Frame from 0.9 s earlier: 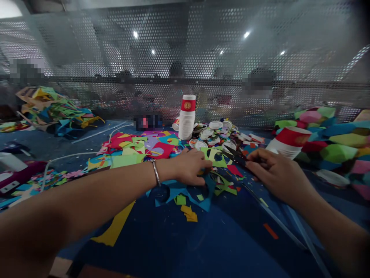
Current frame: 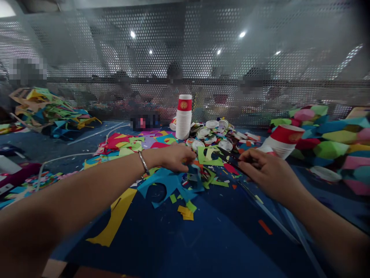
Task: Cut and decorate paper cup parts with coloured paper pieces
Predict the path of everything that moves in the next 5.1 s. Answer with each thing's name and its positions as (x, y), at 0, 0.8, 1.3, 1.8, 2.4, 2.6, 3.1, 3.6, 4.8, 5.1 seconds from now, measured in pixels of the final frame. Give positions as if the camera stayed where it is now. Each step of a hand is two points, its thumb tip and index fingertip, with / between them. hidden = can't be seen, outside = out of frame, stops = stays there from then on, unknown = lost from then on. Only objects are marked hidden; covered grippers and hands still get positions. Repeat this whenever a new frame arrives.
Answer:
dark-handled scissors: (232, 158) (230, 163) (230, 164) (228, 165) (225, 170) (225, 170) (222, 171) (218, 175) (222, 191) (222, 191)
red and white paper cup: (185, 104) (185, 104) (185, 104) (185, 104) (185, 105) (185, 104) (185, 93) (187, 83) (171, 143) (171, 141)
red and white paper cup: hidden hidden hidden hidden hidden hidden hidden (201, 93) (197, 163) (205, 106)
blue paper scrap with cut-out holes: (193, 178) (171, 151) (179, 168) stops
left hand: (185, 169)/(189, 167) (157, 152)/(154, 154) (178, 175)/(184, 166) (167, 145)/(168, 146) (185, 99)/(186, 96) (185, 99)/(185, 97) (189, 86)/(186, 82) (179, 74)/(179, 76) (159, 137)/(157, 143) (158, 135)/(154, 141)
right hand: (238, 162)/(242, 165) (236, 165)/(238, 166) (234, 166)/(238, 168) (232, 168)/(236, 171) (229, 174)/(232, 177) (229, 174)/(232, 177) (228, 175)/(229, 178) (225, 178)/(227, 181) (200, 166)/(204, 151) (205, 110)/(215, 102)

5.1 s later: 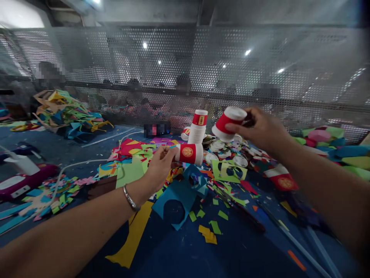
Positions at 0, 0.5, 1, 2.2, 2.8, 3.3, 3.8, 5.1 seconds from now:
dark-handled scissors: (244, 212) (244, 212) (244, 212) (233, 205) (220, 187) (221, 186) (218, 187) (219, 184)
red and white paper cup: (190, 154) (191, 155) (194, 159) (214, 168) (216, 170) (216, 166) (212, 164) (211, 162)
red and white paper cup: (229, 124) (202, 108) (201, 118) stops
left hand: (178, 148)/(173, 153) (183, 152)/(184, 146) (187, 158)/(183, 150) (208, 176)/(198, 158) (208, 176)/(199, 160) (212, 177)/(195, 161) (210, 177)/(192, 162) (205, 177)/(191, 159)
right hand: (226, 127)/(236, 119) (201, 108)/(208, 106) (221, 157)/(225, 158) (228, 203)/(228, 201) (222, 187)/(218, 195) (225, 183)/(224, 198) (224, 183)/(217, 198) (220, 181)/(217, 194)

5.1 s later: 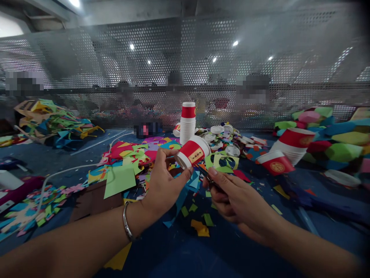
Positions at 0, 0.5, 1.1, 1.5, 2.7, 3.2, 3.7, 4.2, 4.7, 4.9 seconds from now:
red and white paper cup: (193, 153) (195, 155) (197, 156) (197, 156) (205, 159) stops
left hand: (193, 170)/(178, 154) (193, 170)/(181, 156) (192, 174)/(184, 156) (192, 173)/(184, 156) (195, 165)/(191, 162) (194, 168)/(188, 168) (195, 168)/(189, 168) (197, 169)/(188, 166) (200, 174)/(190, 165) (199, 177)/(190, 166)
right hand: (206, 172)/(206, 186) (208, 171)/(206, 187) (211, 176)/(208, 190) (209, 173)/(207, 188) (207, 168)/(210, 187) (205, 170)/(207, 188) (206, 169)/(210, 191) stops

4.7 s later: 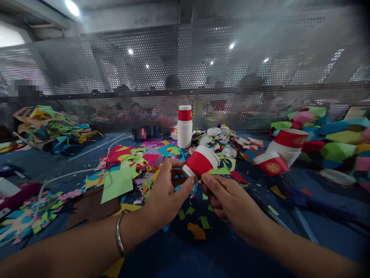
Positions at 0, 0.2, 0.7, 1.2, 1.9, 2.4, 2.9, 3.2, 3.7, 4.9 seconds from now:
left hand: (196, 176)/(186, 167) (194, 180)/(186, 168) (193, 168)/(196, 166) (197, 174)/(197, 163) (196, 174)/(189, 154) (198, 178)/(189, 157) (193, 170)/(191, 157) (194, 171)/(190, 160) (195, 173)/(190, 158) (193, 168)/(194, 161)

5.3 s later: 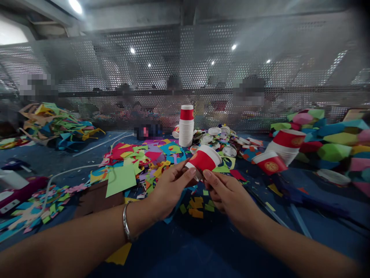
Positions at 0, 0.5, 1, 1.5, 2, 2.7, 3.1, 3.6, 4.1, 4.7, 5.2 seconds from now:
left hand: (198, 168)/(202, 169) (197, 168)/(200, 163) (198, 172)/(193, 152) (197, 168)/(200, 166) (196, 164)/(196, 160) (198, 171)/(190, 153) (198, 172)/(192, 153) (197, 166)/(194, 155) (198, 170)/(192, 155) (194, 164)/(194, 159) (196, 166)/(195, 160)

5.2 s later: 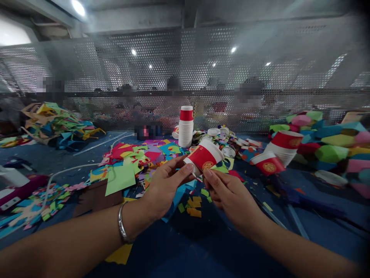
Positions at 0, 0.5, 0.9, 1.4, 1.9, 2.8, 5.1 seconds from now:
dark-handled scissors: (203, 179) (204, 179) (204, 179) (204, 179) (204, 179) (212, 170) (236, 154)
red and white paper cup: (204, 157) (202, 156) (201, 156) (204, 157) (205, 156) (218, 156) (218, 156)
left hand: (194, 165)/(194, 159) (196, 168)/(190, 155) (195, 167)/(189, 154) (199, 172)/(190, 155) (200, 173)/(190, 157) (189, 171)/(189, 159) (198, 177)/(191, 199)
right hand: (204, 168)/(208, 188) (203, 169)/(208, 188) (203, 169)/(209, 189) (204, 171)/(208, 188) (202, 169)/(208, 187) (213, 162)/(213, 178) (240, 143)/(235, 159)

